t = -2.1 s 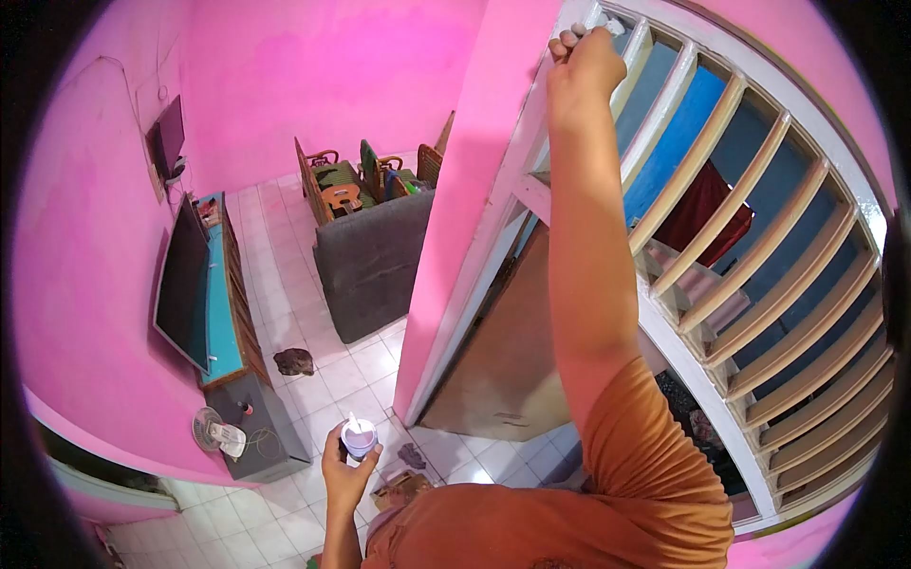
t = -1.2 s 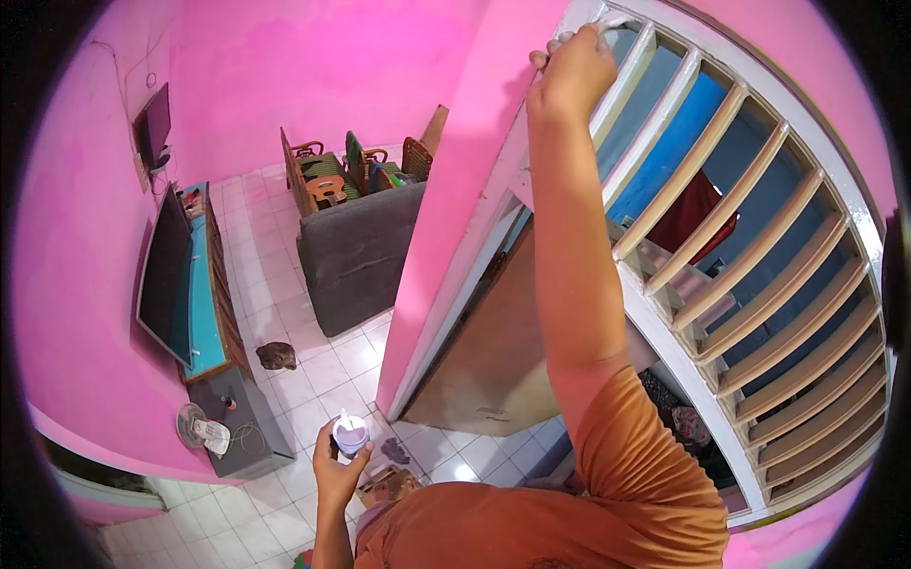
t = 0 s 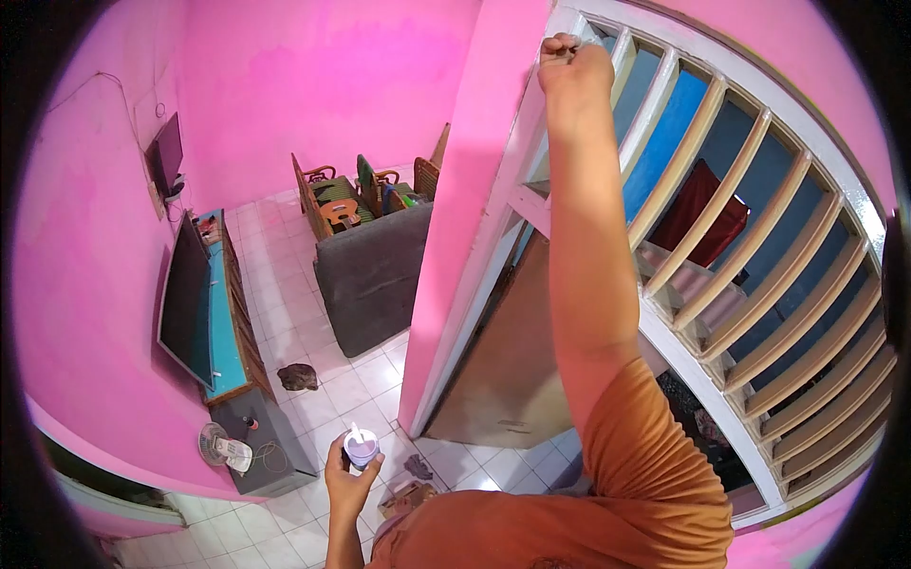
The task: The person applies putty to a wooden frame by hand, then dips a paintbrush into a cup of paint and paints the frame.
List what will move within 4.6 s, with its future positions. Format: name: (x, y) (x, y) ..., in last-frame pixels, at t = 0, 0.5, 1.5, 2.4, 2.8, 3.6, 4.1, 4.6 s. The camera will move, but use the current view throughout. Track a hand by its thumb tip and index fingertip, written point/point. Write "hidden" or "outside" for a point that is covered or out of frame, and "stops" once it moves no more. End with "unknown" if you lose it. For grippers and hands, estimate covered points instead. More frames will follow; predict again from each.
small plastic paint cup: (362, 448) (361, 450) (362, 450) (370, 455) (366, 451) (373, 437) (372, 442) (381, 446)
paintbrush: (581, 46) (593, 36) (558, 99) (552, 115) (562, 110) (545, 129) (539, 163) (554, 167)
left hand: (382, 459)/(353, 434) (381, 459)/(353, 435) (384, 462)/(355, 436) (391, 466)/(361, 440) (388, 461)/(359, 436) (395, 452)/(369, 423) (394, 454)/(363, 425) (402, 458)/(373, 428)
right hand: (577, 52)/(574, 42) (583, 42)/(580, 32) (555, 96)/(548, 92) (550, 110)/(548, 104) (557, 105)/(556, 101) (547, 125)/(539, 123) (537, 164)/(533, 160) (546, 169)/(545, 171)

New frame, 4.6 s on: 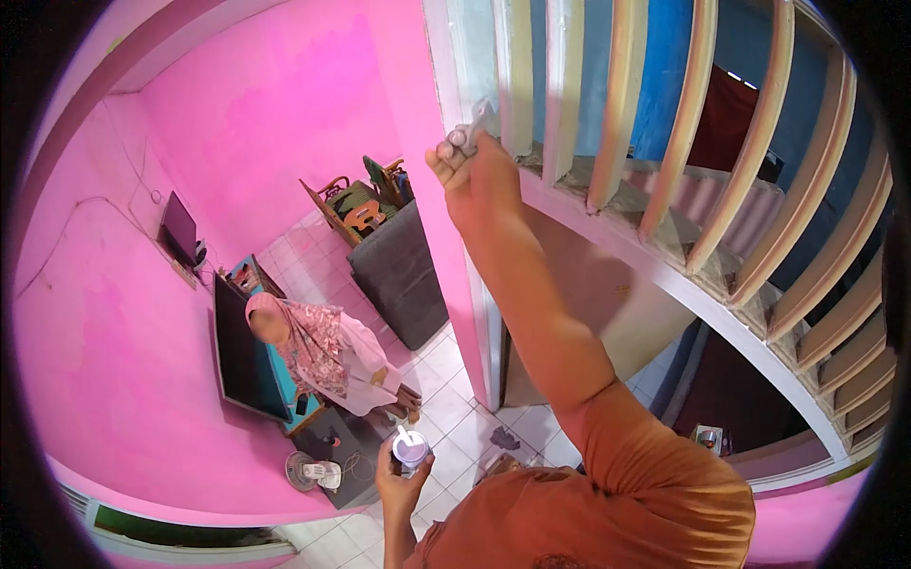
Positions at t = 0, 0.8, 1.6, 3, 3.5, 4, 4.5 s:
small plastic paint cup: (410, 451) (420, 455) (419, 455) (428, 456) (456, 441) (469, 427) (448, 415)
paintbrush: (475, 125) (476, 149) (469, 158) (474, 270) (542, 343) (554, 352) (512, 370)
left hand: (432, 459)/(400, 435) (444, 463)/(411, 442) (442, 464)/(409, 441) (449, 462)/(418, 442) (477, 451)/(445, 426) (488, 437)/(457, 409) (468, 428)/(436, 398)
right hand: (471, 131)/(465, 136) (478, 147)/(467, 149) (479, 155)/(463, 161) (500, 306)/(479, 298) (569, 361)/(558, 352) (588, 359)/(575, 353) (552, 355)/(538, 351)

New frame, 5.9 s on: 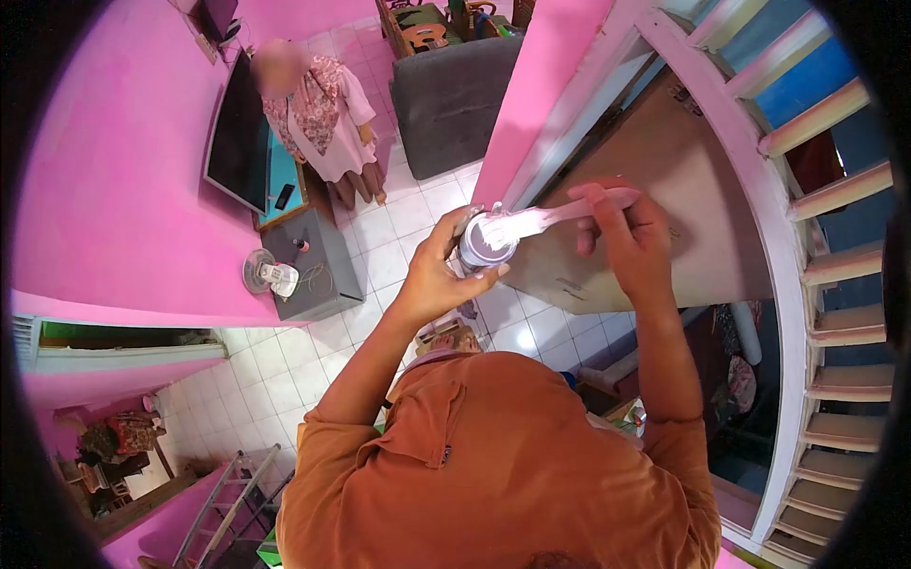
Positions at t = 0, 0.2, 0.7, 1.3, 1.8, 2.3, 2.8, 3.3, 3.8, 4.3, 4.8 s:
small plastic paint cup: (487, 242) (493, 230) (520, 201) (603, 121) (652, 93) (672, 63) (682, 52) (620, 72) (553, 116) (523, 166) (508, 199)
paintbrush: (555, 215) (564, 210) (590, 197) (677, 145) (726, 130) (749, 107) (797, 82) (802, 50) hidden hidden hidden
left hand: (502, 273)/(479, 207) (509, 263)/(484, 196) (541, 233)/(517, 163) (622, 157)/(605, 91) (677, 128)/(653, 68) (701, 95)/(671, 44) (712, 82)/(679, 30) (645, 98)/(620, 51) (575, 146)/(556, 91) (542, 201)/(523, 135) (524, 234)/(510, 171)
right hand: (590, 197)/(574, 195) (632, 188)/(606, 191) (657, 198)/(637, 200) (740, 193)/(720, 171) (784, 192)/(766, 173) (809, 173)/(785, 153) (851, 149)/(825, 123) unknown

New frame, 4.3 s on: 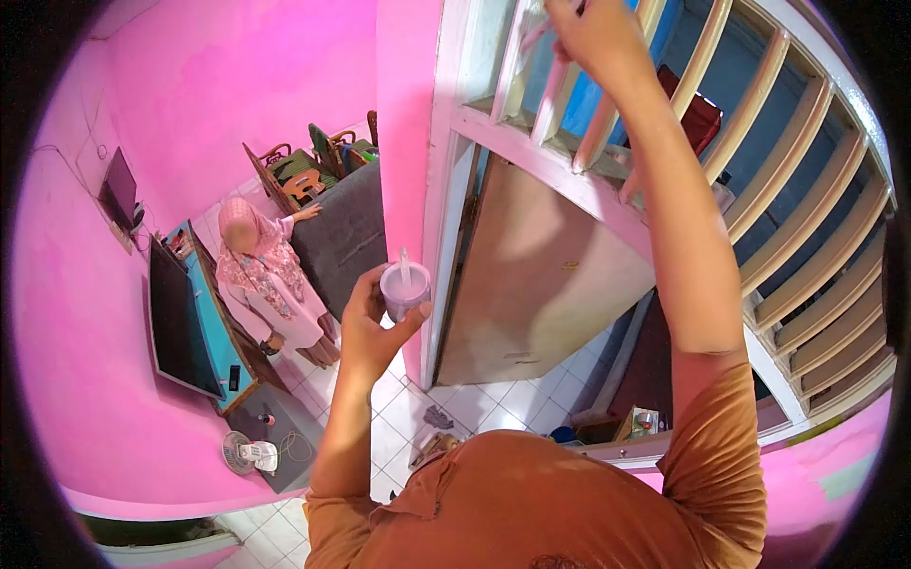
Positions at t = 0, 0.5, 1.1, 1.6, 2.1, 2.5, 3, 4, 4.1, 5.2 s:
small plastic paint cup: (406, 289) (407, 315) (407, 325) (406, 332) (403, 342) (404, 352) (413, 351) (410, 350) (413, 349) (406, 356)
paintbrush: (539, 31) (541, 30) (534, 27) (539, 34) (545, 43) (537, 71) (519, 93) (518, 97) (518, 100) hidden
left hand: (428, 306)/(397, 266) (429, 335)/(401, 295) (428, 340)/(402, 306) (428, 349)/(402, 312) (427, 359)/(398, 322) (429, 372)/(398, 332) (435, 371)/(404, 329) (435, 370)/(404, 330) (436, 369)/(406, 329) (428, 374)/(397, 337)
right hand: (555, 1)/(569, 28) outside/(569, 15) outside/(561, 11) outside/(580, 4) (570, 1)/(572, 25) (556, 31)/(562, 53) (541, 52)/(550, 66) (537, 66)/(543, 84) (538, 69)/(543, 89) outside

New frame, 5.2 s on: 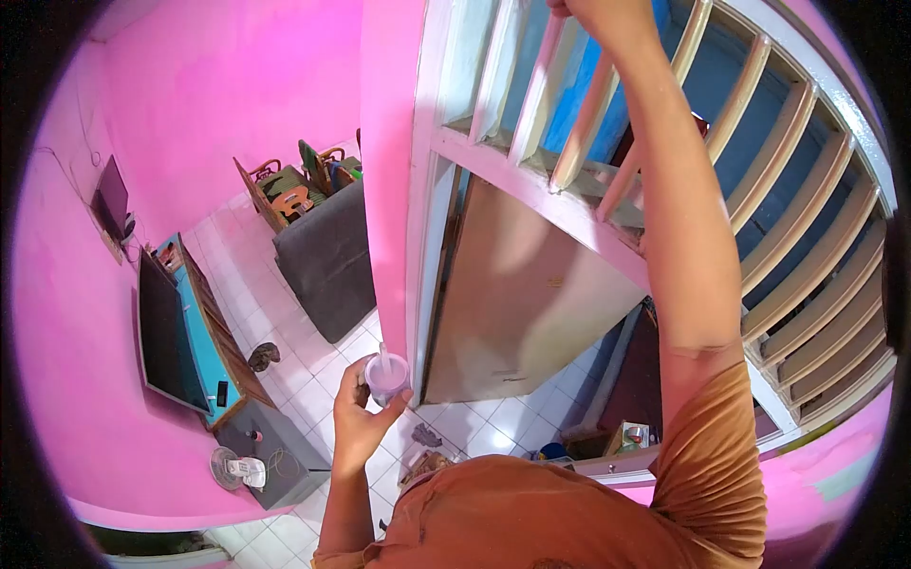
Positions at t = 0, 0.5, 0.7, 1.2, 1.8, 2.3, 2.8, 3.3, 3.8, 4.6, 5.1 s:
paintbrush: hidden outside outside outside outside outside outside (520, 36) outside outside (525, 16)
right hand: outside outside outside outside outside outside outside (527, 24)/(537, 32) outside outside outside/(550, 10)

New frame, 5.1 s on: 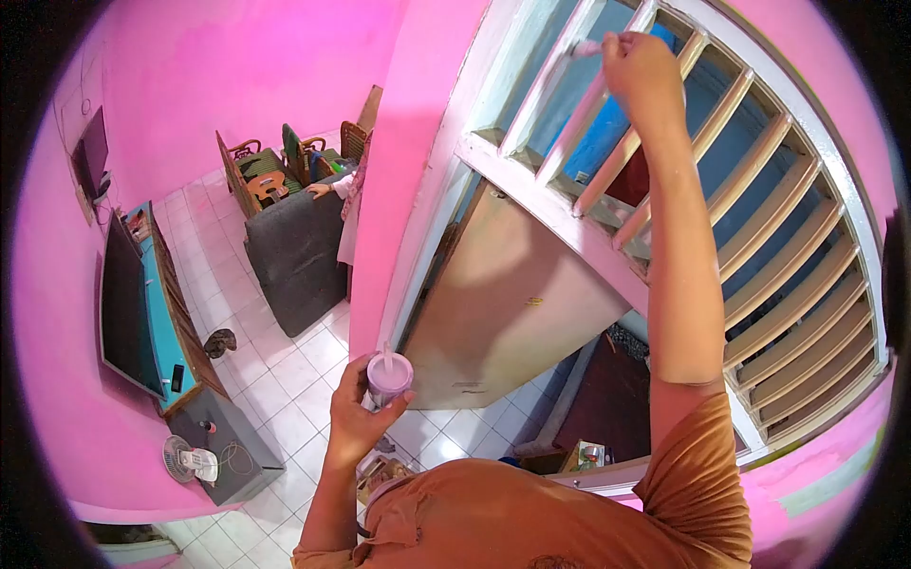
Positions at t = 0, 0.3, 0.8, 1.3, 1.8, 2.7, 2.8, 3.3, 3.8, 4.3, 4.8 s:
small plastic paint cup: (389, 377) (385, 378) (384, 383) (378, 385) (373, 388) (375, 390) (375, 391) (367, 396) (359, 400) stops
paintbrush: (592, 48) (603, 38) (588, 60) (558, 116) (554, 127) (541, 148) (535, 149) (545, 112) (502, 99) (533, 41) outside
left hand: (411, 397)/(381, 356) (408, 399)/(375, 357) (407, 405)/(375, 362) (400, 405)/(367, 366) stops
right hand: (613, 33)/(613, 49) (624, 31)/(623, 41) (608, 48)/(609, 56) (569, 114)/(572, 124) (565, 128)/(569, 133) (561, 146)/(562, 152) (562, 146)/(561, 153) (578, 117)/(573, 126) (518, 93)/(526, 97) outside outside

